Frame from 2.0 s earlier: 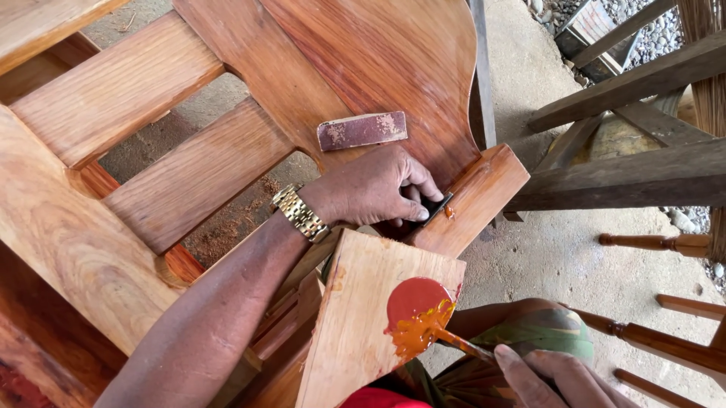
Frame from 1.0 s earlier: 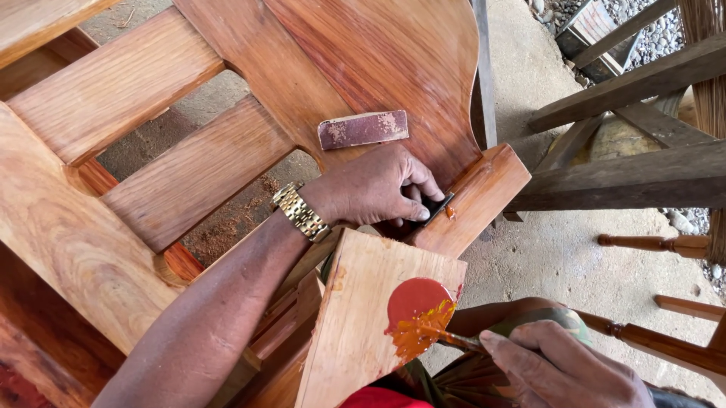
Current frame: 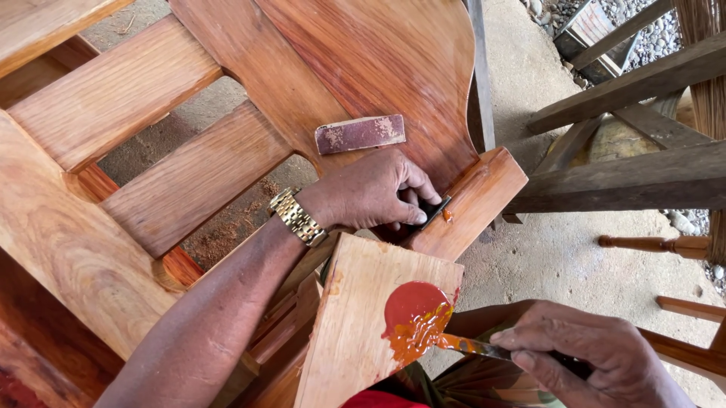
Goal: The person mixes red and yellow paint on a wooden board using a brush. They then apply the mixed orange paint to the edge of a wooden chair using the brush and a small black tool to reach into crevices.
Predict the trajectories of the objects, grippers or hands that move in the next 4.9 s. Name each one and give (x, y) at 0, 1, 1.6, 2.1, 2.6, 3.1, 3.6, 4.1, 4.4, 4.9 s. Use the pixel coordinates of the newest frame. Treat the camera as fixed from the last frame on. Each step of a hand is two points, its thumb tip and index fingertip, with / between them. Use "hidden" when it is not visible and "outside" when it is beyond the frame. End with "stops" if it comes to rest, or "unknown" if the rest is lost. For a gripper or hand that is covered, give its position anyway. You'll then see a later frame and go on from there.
thin metal paint applicator with dark handle: (505, 354) (501, 335) (517, 276) (496, 239) stops
right hand: (519, 358)/(500, 340) (507, 346)/(503, 319) (517, 288)/(508, 265) (495, 246)/(488, 224) (498, 244)/(489, 222) (499, 246)/(493, 223) (499, 245)/(492, 223) (497, 243)/(492, 220) (499, 250)/(492, 228) (501, 245)/(494, 221)

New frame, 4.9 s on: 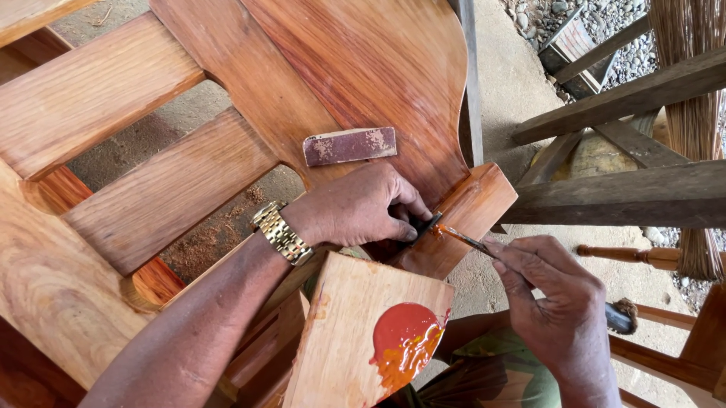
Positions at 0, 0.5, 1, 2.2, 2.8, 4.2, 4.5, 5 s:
thin metal paint applicator with dark handle: (489, 254) (485, 256) (488, 253) (489, 256) (499, 291) (466, 373) (487, 383) (526, 331)
right hand: (497, 264)/(491, 240) (494, 267)/(487, 244) (497, 260)/(491, 238) (501, 267)/(495, 245) (507, 304)/(498, 286) (463, 379)/(472, 361) (492, 392)/(492, 375) (523, 338)/(529, 315)

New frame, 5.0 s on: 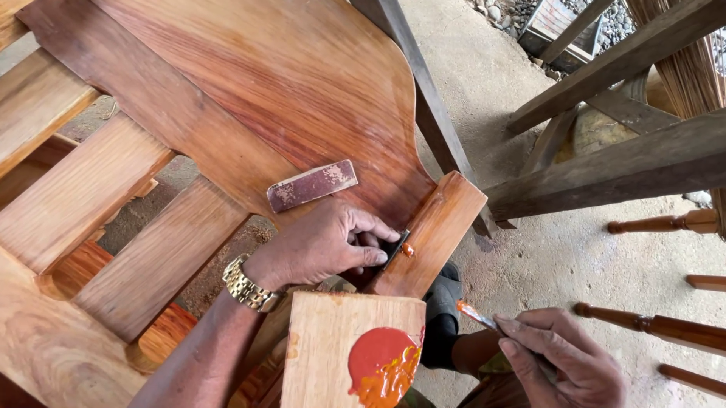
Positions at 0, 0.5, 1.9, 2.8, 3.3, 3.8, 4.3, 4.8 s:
thin metal paint applicator with dark handle: (505, 334) (482, 295) (504, 193) (501, 205) (495, 212) (493, 262) (476, 378) (464, 392)
right hand: (504, 342)/(505, 318) (484, 303)/(480, 281) (510, 201)/(508, 194) (507, 215)/(507, 201) (500, 223)/(502, 207) (492, 269)/(486, 250) (512, 406)/(485, 365) outside/(473, 378)

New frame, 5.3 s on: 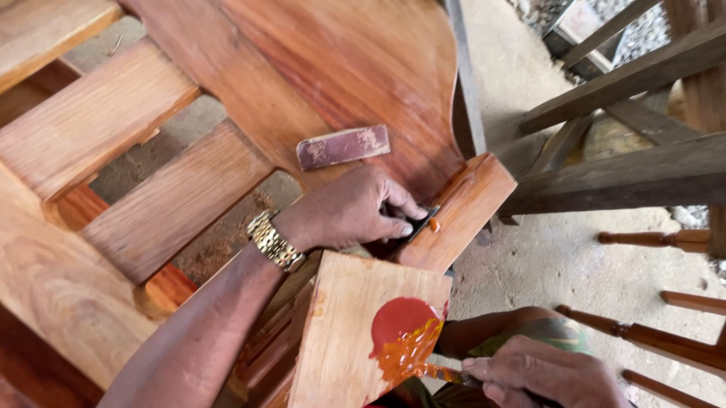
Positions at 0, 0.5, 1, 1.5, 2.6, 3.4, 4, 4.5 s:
thin metal paint applicator with dark handle: (472, 381) (528, 359) (496, 254) (481, 239) stops
right hand: (489, 389)/(474, 360) (542, 365)/(520, 345) (504, 262)/(491, 247) (491, 247)/(483, 232) stops

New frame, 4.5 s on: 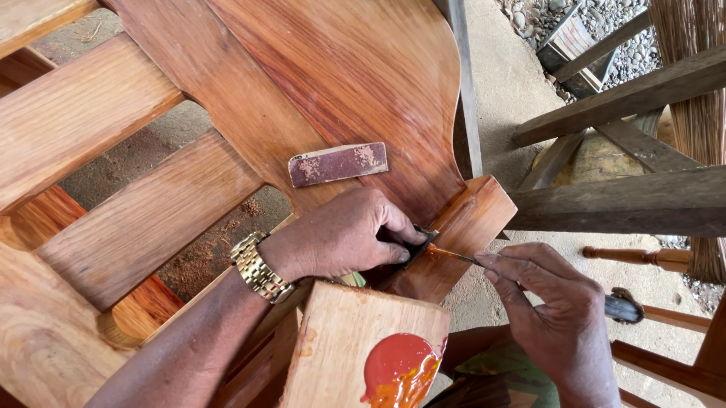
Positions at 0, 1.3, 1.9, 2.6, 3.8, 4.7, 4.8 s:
thin metal paint applicator with dark handle: (480, 263) (484, 260) (483, 266) (484, 264) (496, 271) (509, 267) (510, 268)
right hand: (491, 274)/(485, 253) (494, 273)/(490, 251) (497, 279)/(493, 258) (494, 278)/(492, 255) (505, 283)/(502, 262) (513, 279)/(513, 261) (515, 280)/(514, 263)

